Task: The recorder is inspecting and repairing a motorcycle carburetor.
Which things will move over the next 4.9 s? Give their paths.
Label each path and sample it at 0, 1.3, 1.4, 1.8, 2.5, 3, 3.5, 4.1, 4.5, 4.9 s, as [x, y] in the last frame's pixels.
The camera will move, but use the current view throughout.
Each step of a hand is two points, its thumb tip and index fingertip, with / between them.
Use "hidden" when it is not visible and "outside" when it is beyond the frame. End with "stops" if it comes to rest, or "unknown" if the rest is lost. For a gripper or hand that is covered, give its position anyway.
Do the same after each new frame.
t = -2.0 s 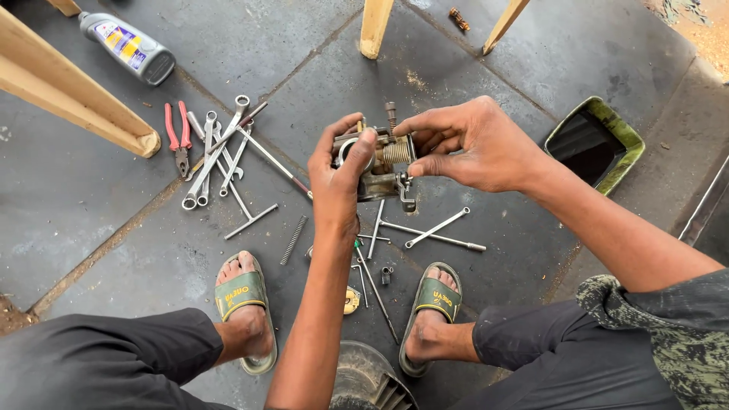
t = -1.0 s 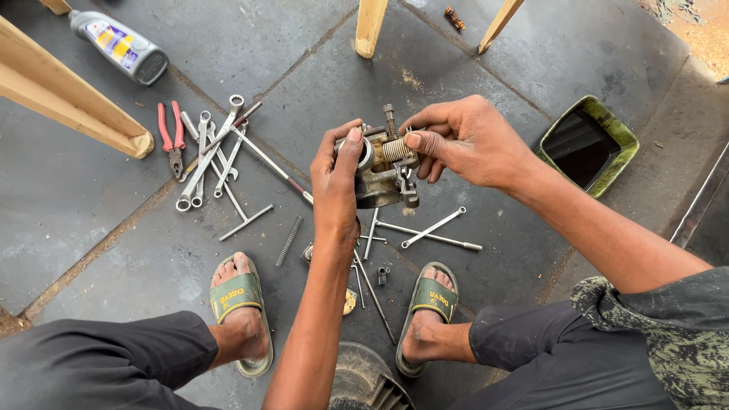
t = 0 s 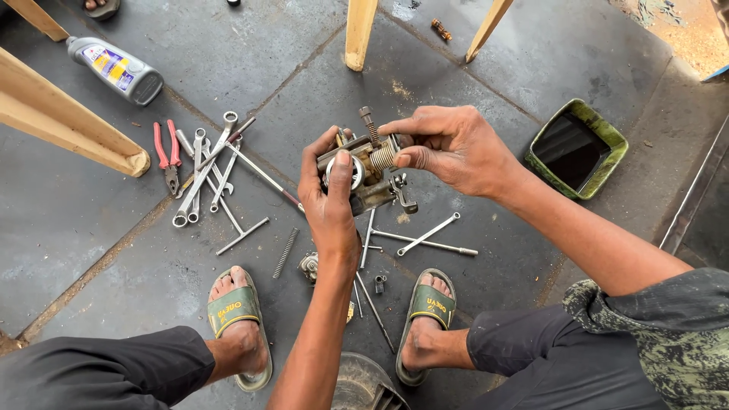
metal motorcycle carburetor: [367, 171] [362, 168] [362, 168] [376, 171] [388, 177] [379, 172] [380, 175] [369, 168] stops
left hand: [342, 154]/[338, 131] [344, 152]/[336, 129] [342, 149]/[337, 128] [347, 148]/[371, 141] [349, 149]/[390, 166] [336, 144]/[388, 158] [337, 146]/[390, 161] [346, 154]/[350, 134] [359, 164]/[351, 132] [348, 162]/[345, 132]
right hand: [397, 165]/[383, 133] [403, 173]/[383, 127] [401, 175]/[383, 127] [400, 138]/[414, 138] [399, 130]/[451, 151] [409, 162]/[396, 115] [406, 174]/[398, 128] [410, 172]/[400, 146] [410, 171]/[400, 149] [406, 174]/[391, 153]

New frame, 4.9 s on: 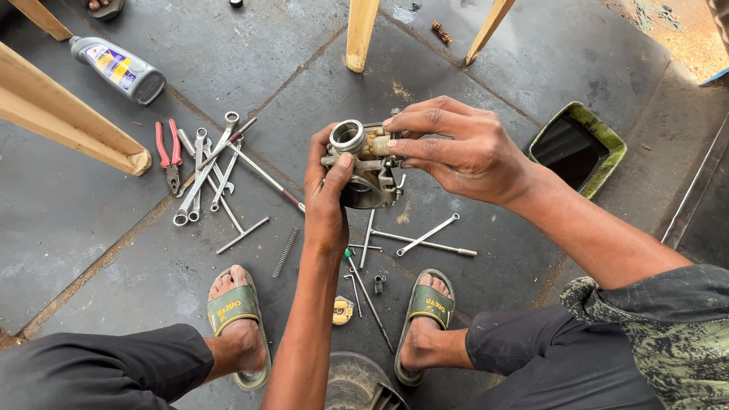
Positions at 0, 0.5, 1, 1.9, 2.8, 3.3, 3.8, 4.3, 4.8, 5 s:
metal motorcycle carburetor: [366, 165] [371, 173] [387, 175] [331, 194] [329, 205] [332, 202] [358, 187] [368, 178] [372, 171] [372, 172]
left hand: [347, 158]/[344, 129] [331, 143]/[364, 144] [353, 154]/[410, 164] [289, 162]/[370, 156] [297, 163]/[369, 170] [301, 161]/[371, 166] [309, 155]/[369, 152] [316, 150]/[371, 146] [323, 144]/[376, 154] [325, 144]/[380, 162]
right hand: [404, 171]/[389, 150] [405, 165]/[390, 131] [392, 152]/[387, 119] [372, 217]/[394, 192] [370, 246]/[383, 225] [375, 230]/[393, 215] [409, 148]/[398, 139] [374, 182]/[381, 135] [389, 178]/[391, 125] [391, 175]/[397, 131]

